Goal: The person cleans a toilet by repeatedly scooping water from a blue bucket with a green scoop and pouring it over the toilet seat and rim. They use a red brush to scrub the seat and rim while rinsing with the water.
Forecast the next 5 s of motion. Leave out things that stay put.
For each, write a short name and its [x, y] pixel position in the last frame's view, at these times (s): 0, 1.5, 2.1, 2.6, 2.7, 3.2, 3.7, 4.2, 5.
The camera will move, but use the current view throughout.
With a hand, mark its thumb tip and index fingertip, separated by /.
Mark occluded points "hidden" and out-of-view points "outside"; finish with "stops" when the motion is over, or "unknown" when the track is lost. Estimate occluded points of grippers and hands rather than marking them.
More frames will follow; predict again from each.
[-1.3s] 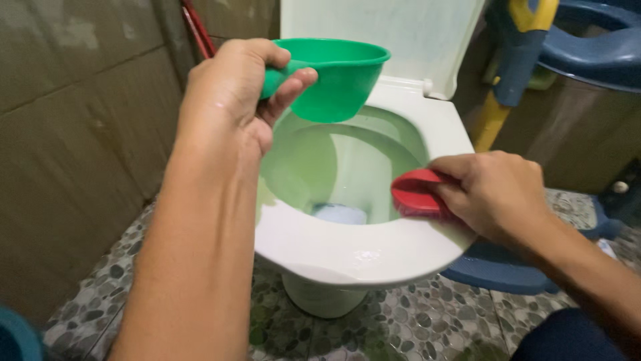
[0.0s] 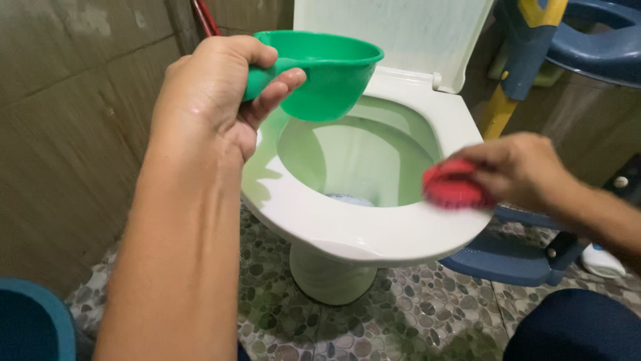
green plastic water scoop: [316, 72] [260, 159] [257, 184] [153, 189] [142, 197] [108, 239] [96, 247] [107, 248] [83, 233]
red scrub brush: [458, 186] [456, 152] [421, 177] [385, 188] [349, 206] [379, 202] [338, 194] [322, 205] [482, 181]
left hand: [263, 55]/[267, 55] [147, 170]/[154, 162] [176, 214]/[189, 204] [163, 192]/[127, 213] [141, 202]/[94, 223] [116, 249]/[82, 255] [104, 250]/[62, 264] [117, 247]/[78, 264] [91, 255]/[82, 257]
right hand: [461, 175]/[451, 163] [443, 153]/[445, 144] [415, 169]/[424, 159] [388, 185]/[402, 181] [366, 201]/[374, 194] [384, 192]/[388, 186] [340, 188]/[356, 181] [330, 203]/[348, 197] [488, 170]/[497, 165]

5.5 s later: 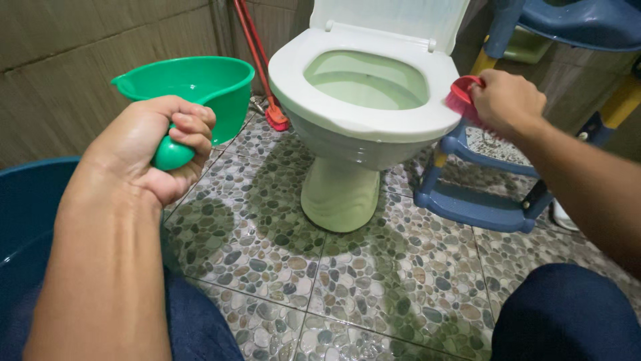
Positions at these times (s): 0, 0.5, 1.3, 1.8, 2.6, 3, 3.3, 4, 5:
green plastic water scoop: [192, 92] [184, 87] [177, 86] [172, 87] [181, 79] [187, 80] [190, 78] [191, 76] [241, 55]
red scrub brush: [467, 101] [392, 104] [387, 100] [298, 81] [298, 56] [360, 97] [366, 98] [448, 92] [421, 92]
left hand: [198, 107]/[194, 110] [197, 111]/[191, 110] [197, 111]/[191, 110] [201, 113]/[193, 112] [211, 107]/[206, 108] [209, 110]/[209, 105] [212, 107]/[212, 104] [210, 105]/[211, 100] [246, 71]/[231, 73]
right hand: [470, 83]/[470, 87] [397, 93]/[413, 98] [384, 91]/[388, 83] [301, 70]/[296, 65] [279, 45]/[288, 41] [350, 84]/[352, 82] [360, 90]/[363, 86] [439, 74]/[444, 71] [403, 97]/[420, 92]

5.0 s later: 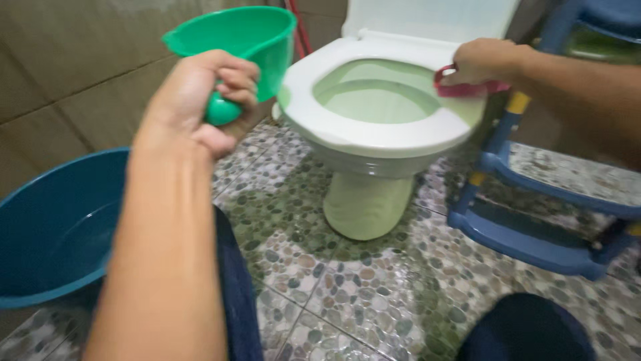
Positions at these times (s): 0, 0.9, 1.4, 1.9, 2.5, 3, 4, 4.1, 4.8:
green plastic water scoop: [238, 48] [224, 42] [227, 39] [216, 44] [216, 46] [223, 39] [232, 26] [232, 27] outside
red scrub brush: [466, 84] [349, 79] [387, 88] [474, 106] [467, 86] [457, 41] [372, 20] [342, 26] [450, 33]
left hand: [244, 64]/[229, 66] [238, 60]/[234, 63] [238, 57]/[234, 60] [230, 60]/[229, 63] [227, 66]/[222, 64] [237, 58]/[235, 58] [248, 48]/[245, 50] [248, 48]/[247, 48] [257, 16]/[257, 17]
right hand: [443, 90]/[465, 85] [343, 66]/[341, 72] [378, 79]/[379, 93] [437, 99]/[468, 99] [470, 100]/[476, 91] [449, 61]/[436, 48] [361, 16]/[369, 4] [330, 21]/[332, 7] [444, 32]/[460, 23]

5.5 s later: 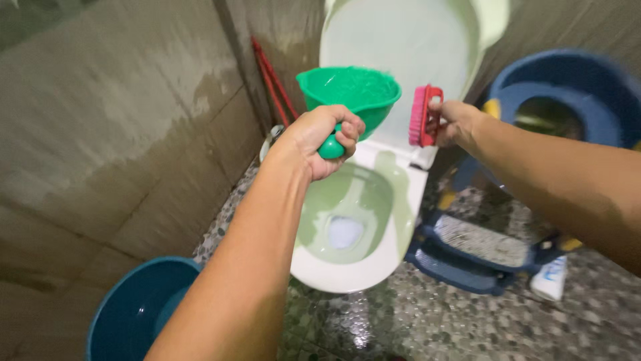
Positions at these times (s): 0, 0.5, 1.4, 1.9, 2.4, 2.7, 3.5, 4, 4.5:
green plastic water scoop: [351, 100] outside outside outside outside outside outside outside outside
red scrub brush: [425, 116] [447, 67] [465, 31] [456, 45] [444, 73] [438, 81] [389, 56] [447, 85] [435, 67]
left hand: [357, 123]/[354, 120] outside outside outside outside outside outside outside outside
right hand: [429, 105]/[431, 110] [456, 56]/[449, 52] [473, 6]/[470, 33] [470, 30]/[480, 45] [464, 60]/[465, 70] [447, 66]/[444, 75] [406, 46]/[427, 56] [466, 69]/[468, 80] [451, 49]/[456, 56]

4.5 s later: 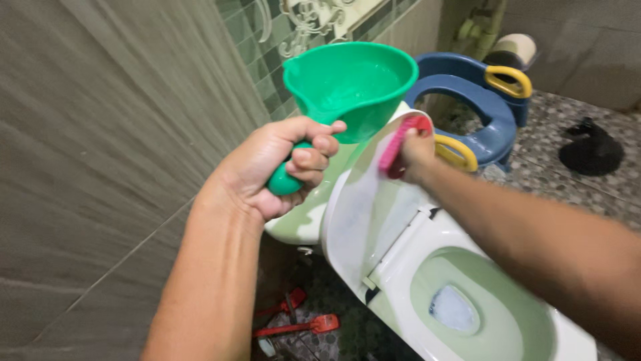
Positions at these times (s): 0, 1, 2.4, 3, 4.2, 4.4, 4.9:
green plastic water scoop: [349, 92] [361, 67] [329, 91] [336, 108] [338, 100] [338, 103] [343, 128]
red scrub brush: [404, 145] [414, 154] [416, 149] [414, 191] [427, 211] [425, 197] [419, 186]
left hand: [327, 133]/[338, 123] [334, 99]/[348, 97] [307, 129]/[310, 143] [330, 147]/[305, 128] [334, 131]/[329, 126] [335, 134]/[329, 128] [364, 115]/[363, 121]
right hand: [405, 125]/[403, 123] [426, 142]/[424, 141] [423, 138]/[422, 141] [422, 166]/[418, 172] [435, 193]/[423, 196] [436, 177]/[429, 183] [431, 168]/[424, 172]

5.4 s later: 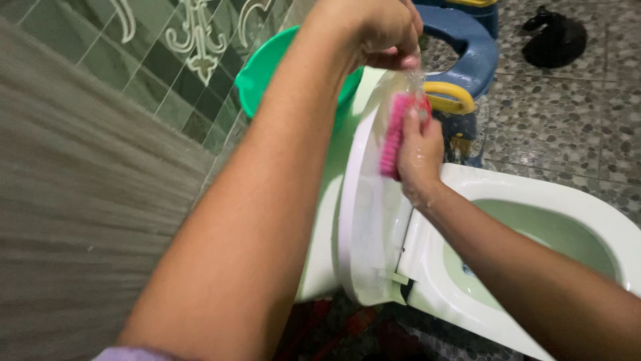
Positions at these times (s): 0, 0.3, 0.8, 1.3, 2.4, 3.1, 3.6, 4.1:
red scrub brush: [402, 134] [405, 126] [416, 156] [404, 157] [339, 207] [363, 277] [365, 247] [357, 254]
left hand: [417, 51]/[424, 41] [367, 23]/[359, 32] [338, 64]/[346, 73] [373, 71]/[378, 92] [284, 252]/[290, 240] [290, 275]/[297, 256] [298, 289]/[306, 267] [297, 303]/[306, 280]
right hand: [414, 114]/[409, 123] [418, 113]/[415, 120] [425, 129]/[419, 139] [411, 139]/[406, 140] [347, 214]/[359, 189] [360, 278]/[357, 243] [366, 261]/[379, 235] [358, 269]/[373, 249]

